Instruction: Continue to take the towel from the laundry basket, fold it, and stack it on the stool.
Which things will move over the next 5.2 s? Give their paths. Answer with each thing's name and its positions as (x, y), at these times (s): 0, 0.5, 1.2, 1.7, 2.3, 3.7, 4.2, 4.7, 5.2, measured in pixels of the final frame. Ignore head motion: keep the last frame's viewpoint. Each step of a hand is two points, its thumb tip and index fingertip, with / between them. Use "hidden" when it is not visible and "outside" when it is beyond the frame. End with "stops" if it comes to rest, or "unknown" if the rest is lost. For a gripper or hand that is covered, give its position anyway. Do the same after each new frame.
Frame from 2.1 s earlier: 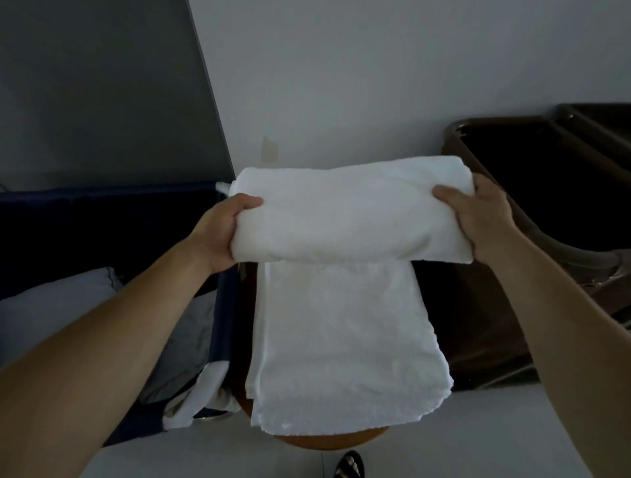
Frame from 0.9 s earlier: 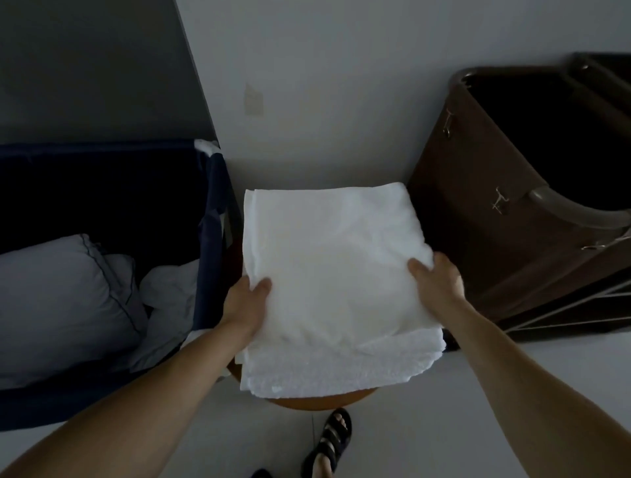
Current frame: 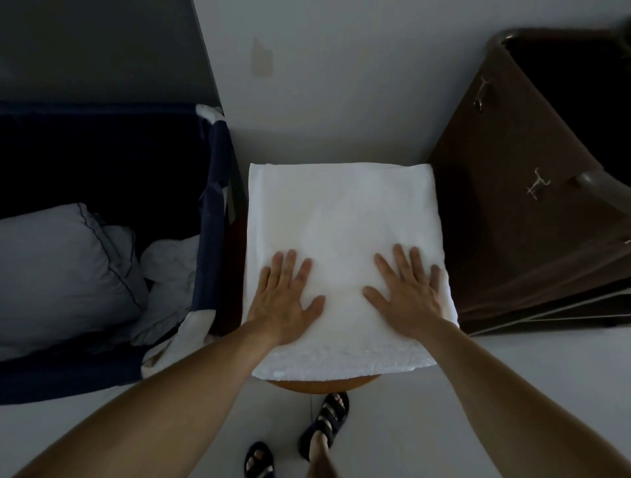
white towel: (170, 286) (170, 286) (170, 286) (170, 286) (193, 277) outside (302, 240) (382, 117) (404, 173)
left hand: (323, 295)/(307, 256) (317, 296)/(306, 259) (90, 239)/(71, 214) (130, 269)/(131, 258) (164, 291)/(163, 275) outside outside/(291, 32) outside outside
right hand: (368, 285)/(379, 253) (364, 283)/(376, 257) (129, 236)/(140, 194) (164, 287)/(178, 261) (199, 286)/(199, 278) unknown

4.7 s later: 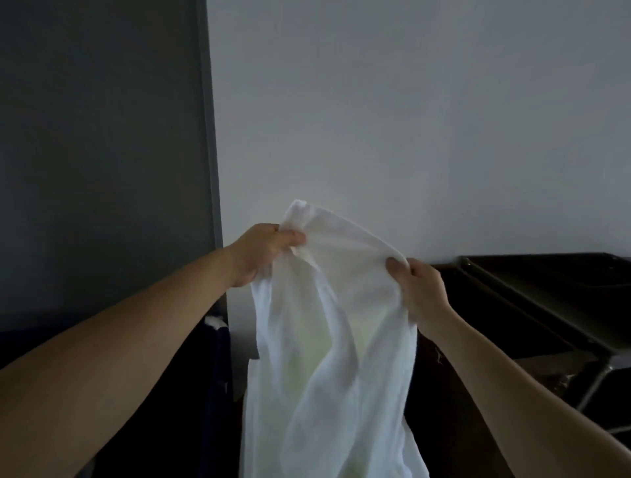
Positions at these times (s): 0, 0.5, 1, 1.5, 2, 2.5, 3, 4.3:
white towel: (333, 345) (338, 367) (333, 367) (337, 371) (330, 326) (360, 320) (313, 320) (293, 442)
left hand: (306, 239)/(306, 247) (345, 245)/(343, 279) (313, 255)/(308, 266) (357, 265)/(344, 276) (268, 116)/(265, 144) (319, 190)/(327, 200) (191, 115)/(199, 130) (233, 345)/(234, 353)
right hand: (388, 261)/(387, 281) (336, 277)/(347, 278) (347, 266)/(347, 278) (348, 247)/(350, 251) (341, 340)/(337, 339) (341, 209)/(338, 210) (365, 333)/(356, 329) (305, 380)/(313, 372)

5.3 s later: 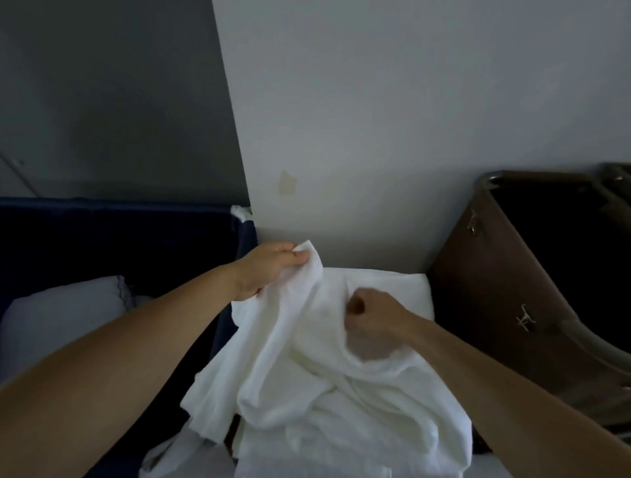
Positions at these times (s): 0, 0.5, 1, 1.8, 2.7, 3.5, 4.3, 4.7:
white towel: (330, 370) (305, 373) (306, 369) (331, 324) (312, 346) (317, 294) (345, 225) (336, 251)
left hand: (308, 252)/(309, 266) (285, 274)/(294, 268) (307, 253)/(319, 240) (272, 126)/(263, 162) (352, 157)/(310, 195) outside/(369, 30) outside outside
right hand: (348, 321)/(350, 317) (295, 282)/(310, 270) (348, 228)/(373, 232) (516, 97)/(512, 130) (347, 158)/(353, 146) (370, 192)/(382, 203) (613, 120)/(618, 148) outside

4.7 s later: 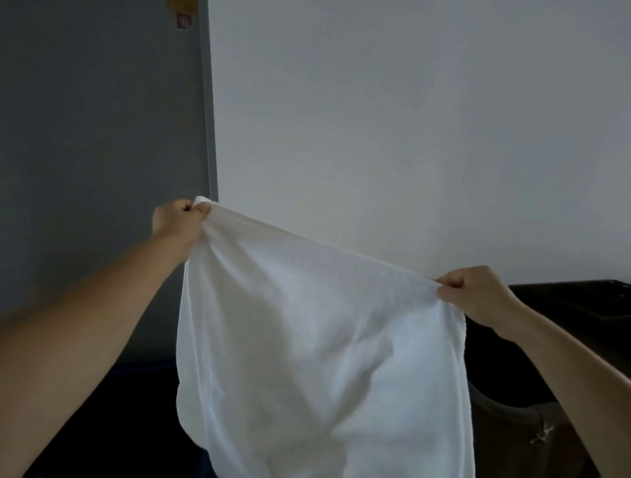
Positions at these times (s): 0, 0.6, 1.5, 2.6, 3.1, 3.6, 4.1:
white towel: (320, 360) (316, 429) (354, 404) (341, 407) (354, 400) (350, 417) (361, 447)
left hand: (206, 204)/(203, 216) (323, 308)/(344, 313) (341, 285)/(325, 291) (301, 276)/(290, 286) (305, 278)/(293, 286) (296, 278)/(302, 266) (380, 318)/(380, 334)
right hand: (440, 291)/(429, 291) (337, 305)/(343, 304) (396, 293)/(413, 295) (456, 358)/(444, 368) (470, 319)/(478, 322) (447, 321)/(445, 320) (387, 307)/(377, 300)

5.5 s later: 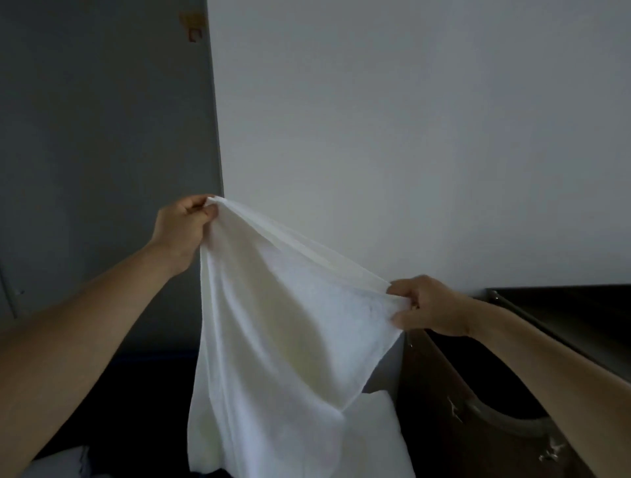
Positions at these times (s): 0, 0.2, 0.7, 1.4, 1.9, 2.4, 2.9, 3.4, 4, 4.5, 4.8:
white towel: (281, 345) (282, 348) (300, 398) (302, 406) (301, 409) (300, 399) (291, 341) (311, 207) (295, 216) (301, 211) (304, 215)
left hand: (216, 207)/(219, 198) (235, 201)/(236, 192) (271, 246)/(278, 240) (270, 254)/(277, 246) (283, 262)/(290, 254) (260, 257)/(267, 248) (222, 206)/(228, 198) (154, 70)/(168, 68) (162, 41)/(162, 54) (176, 53)/(178, 58) (179, 41)/(181, 58)
right hand: (396, 322)/(395, 321) (376, 352)/(379, 360) (379, 411)/(358, 366) (384, 401)/(381, 389) (377, 422)/(375, 428) (406, 393)/(407, 378) (394, 319)/(407, 316) (383, 16)/(405, 5) outside/(459, 10) (420, 19)/(439, 9) (436, 8)/(451, 8)

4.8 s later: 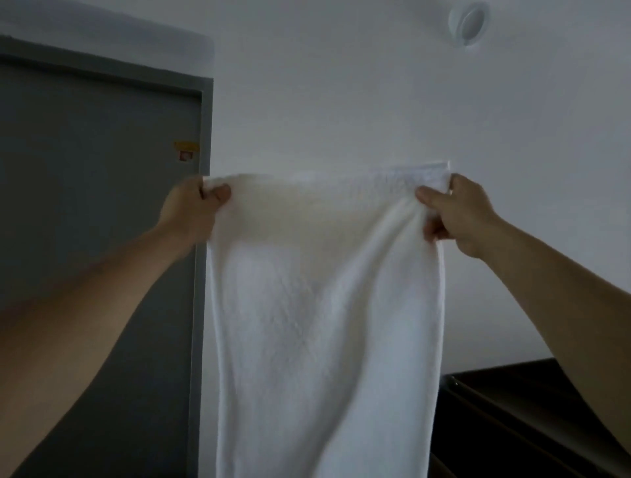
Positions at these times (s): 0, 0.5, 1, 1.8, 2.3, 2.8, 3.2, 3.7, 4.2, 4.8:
white towel: (325, 325) (334, 342) (333, 313) outside outside outside outside outside outside outside
left hand: (224, 185)/(220, 194) (248, 233)/(237, 234) (252, 203)/(245, 202) outside outside outside outside outside outside outside
right hand: (418, 190)/(424, 189) (402, 229)/(406, 229) (403, 221)/(411, 226) outside outside outside outside outside outside outside

